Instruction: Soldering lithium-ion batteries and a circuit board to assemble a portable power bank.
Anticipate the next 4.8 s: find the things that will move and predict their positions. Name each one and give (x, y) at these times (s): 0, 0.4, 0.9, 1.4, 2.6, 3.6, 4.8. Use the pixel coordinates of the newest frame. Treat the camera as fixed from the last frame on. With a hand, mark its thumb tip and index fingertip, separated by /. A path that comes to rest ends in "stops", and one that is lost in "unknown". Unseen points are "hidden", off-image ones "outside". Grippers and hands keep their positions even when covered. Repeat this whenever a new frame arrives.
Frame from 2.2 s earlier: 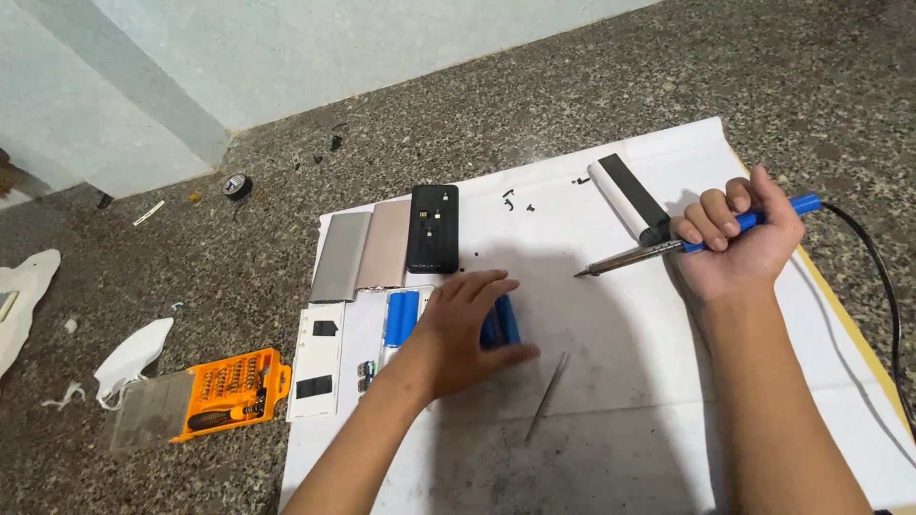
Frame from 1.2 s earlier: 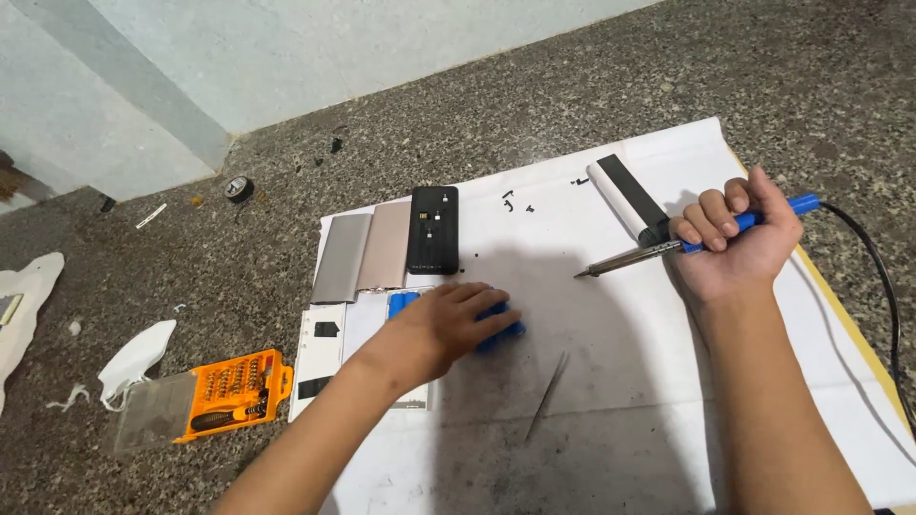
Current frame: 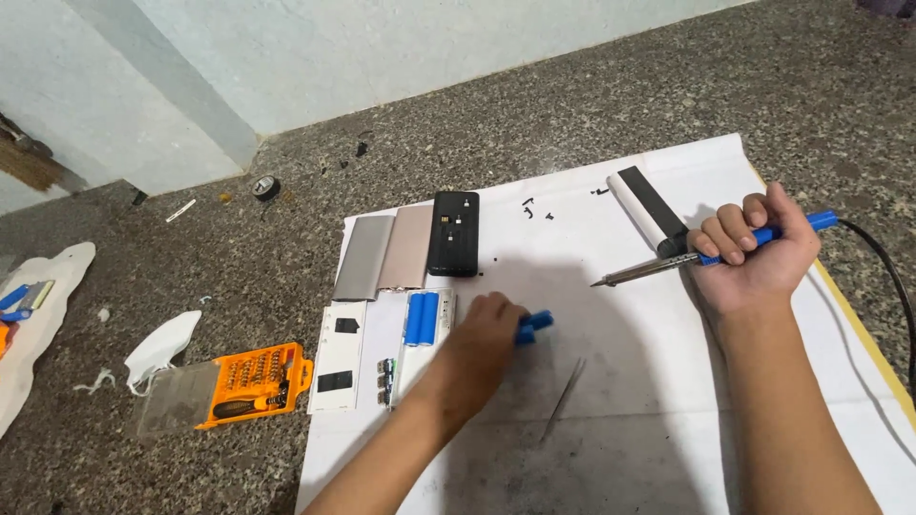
bunch of blue battery cells: (524, 328) (397, 361) (421, 367) (426, 374) (421, 370) (420, 372) (427, 367)
left hand: (489, 345)/(523, 324) (407, 356)/(406, 331) (431, 365)/(425, 365) (434, 364)/(434, 346) (404, 358)/(419, 336) (412, 373)/(405, 349) (454, 389)/(429, 341)

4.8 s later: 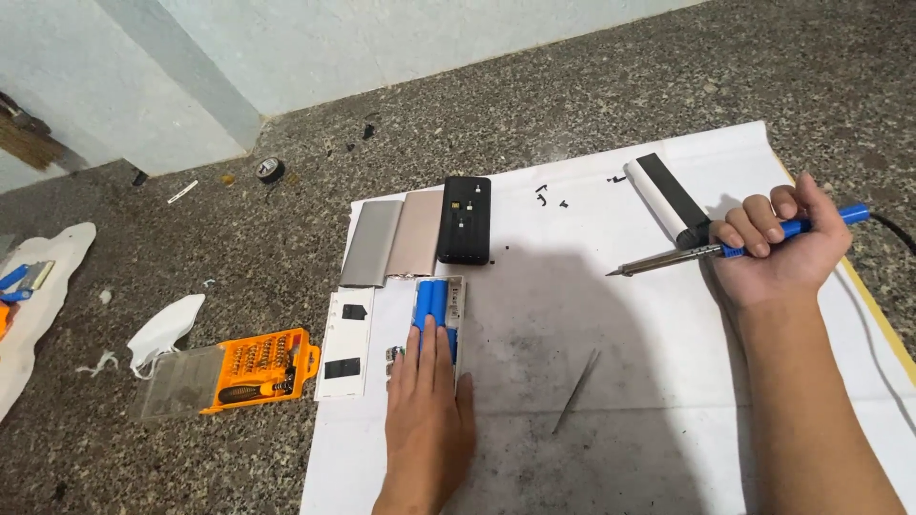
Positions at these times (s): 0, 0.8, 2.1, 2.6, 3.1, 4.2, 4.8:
bunch of blue battery cells: (442, 355) (426, 362) (426, 362) (426, 362) (440, 348) (382, 369) (382, 369)
small USB circuit board: (392, 362) (392, 362) (374, 347) (536, 327) stops
metal tweezers: (575, 392) (575, 392) (575, 392) (575, 392) (575, 392) (580, 391) (494, 333)
white power bank battery case: (437, 336) (437, 336) (437, 336) (437, 336) (435, 335) (386, 342) (386, 342)
left hand: (466, 378)/(441, 328) (423, 413)/(383, 337) (367, 363)/(344, 326) (500, 338)/(492, 285) (451, 340)/(428, 288) (588, 401)/(578, 383) (494, 338)/(494, 328)

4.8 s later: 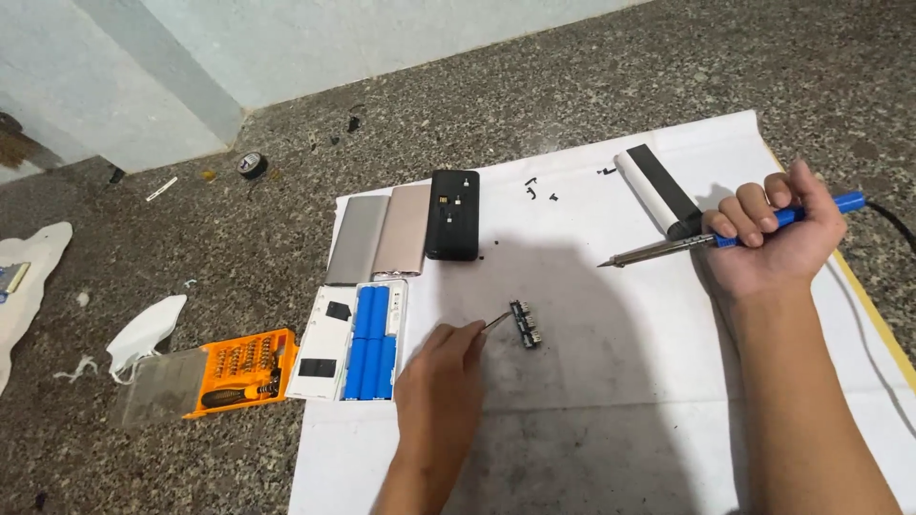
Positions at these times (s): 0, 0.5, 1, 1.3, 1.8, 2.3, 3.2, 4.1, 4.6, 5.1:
blue-handled soldering iron: (731, 233) (733, 232) (731, 233) (722, 234) (690, 230) (685, 229) (685, 230) (691, 231) (684, 232) (681, 232)
small USB circuit board: (524, 325) (524, 325) (530, 305) (551, 261) (544, 257) (549, 254) (549, 255) (545, 262) stops
metal tweezers: (482, 330) (484, 335) (488, 308) (511, 264) (511, 267) (520, 266) (522, 267) (510, 262) (518, 263) (520, 267)
left hand: (482, 336)/(482, 325) (473, 341)/(483, 330) (485, 312)/(495, 311) (509, 266)/(520, 268) (507, 269)/(515, 267) (514, 267)/(521, 268) (516, 271)/(525, 266) (491, 267)/(507, 263) (507, 264)/(517, 262) (510, 270)/(518, 268)
right hand: (790, 166)/(782, 207) (793, 165)/(783, 205) (789, 167)/(780, 208) (818, 165)/(781, 211) (802, 163)/(737, 214) (790, 159)/(735, 215) (786, 164)/(733, 215) (795, 162)/(743, 215) (782, 163)/(735, 216) (776, 163)/(730, 217)

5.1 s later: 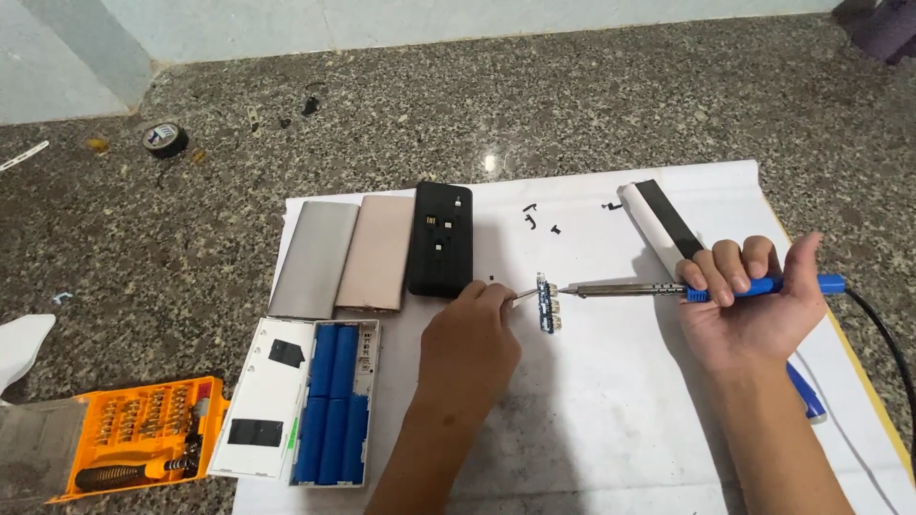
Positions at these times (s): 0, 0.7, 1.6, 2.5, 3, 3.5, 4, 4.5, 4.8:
left hand: (505, 308)/(511, 303) (501, 313)/(511, 304) (501, 329)/(510, 313) (517, 309)/(527, 295) stops
right hand: (813, 229)/(761, 281) (808, 228)/(758, 280) (769, 230)/(754, 276) (755, 232)/(753, 272) (752, 231)/(754, 274) (774, 226)/(757, 275) (794, 226)/(756, 275) stops

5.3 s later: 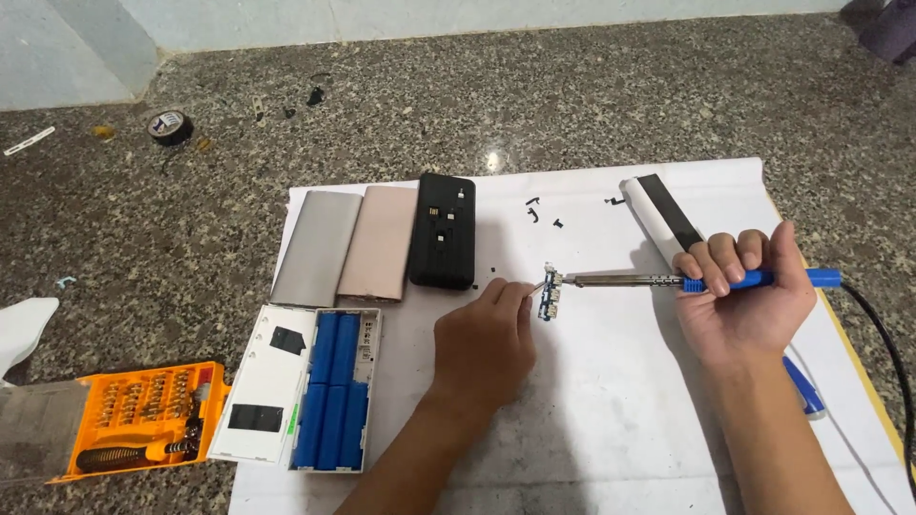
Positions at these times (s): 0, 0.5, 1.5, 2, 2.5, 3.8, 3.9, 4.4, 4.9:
right hand: (783, 221)/(755, 271) (757, 226)/(754, 267) stops

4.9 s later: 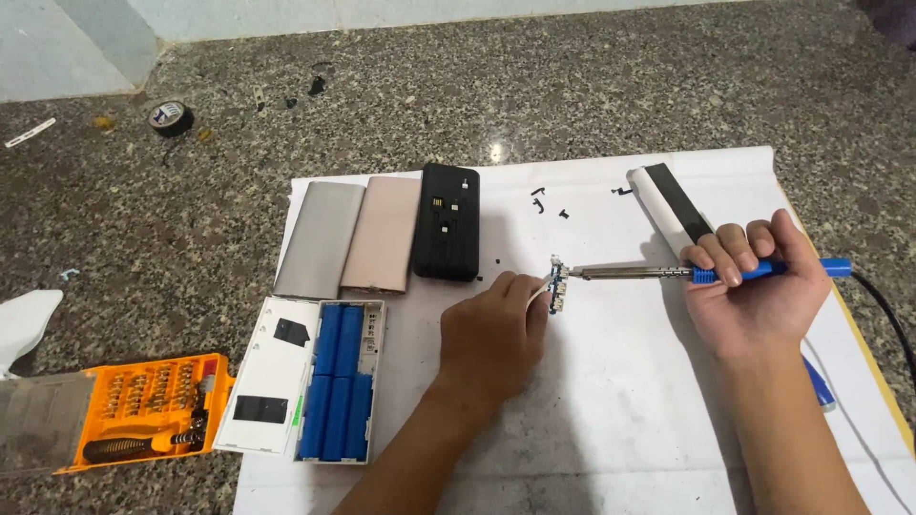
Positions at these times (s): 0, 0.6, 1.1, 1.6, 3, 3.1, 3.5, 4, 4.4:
blue-handled soldering iron: (708, 270) (711, 269) (713, 267) (712, 266) (727, 328) (737, 317) (745, 277) (717, 253) (709, 257)
small USB circuit board: (557, 285) (558, 287) (559, 288) (559, 288) (544, 341) (546, 330) (556, 296) stops
left hand: (542, 298)/(538, 291) (542, 298)/(537, 292) (541, 298)/(539, 295) (541, 298)/(545, 289) (528, 352)/(528, 332) (528, 347)/(529, 321) (536, 308)/(539, 288) stops
right hand: (774, 216)/(767, 257) (785, 209)/(770, 251) (775, 207)/(763, 244) (770, 207)/(760, 243) (810, 283)/(790, 321) (822, 267)/(801, 306) (822, 215)/(792, 257) (775, 183)/(758, 228) (779, 186)/(756, 235)

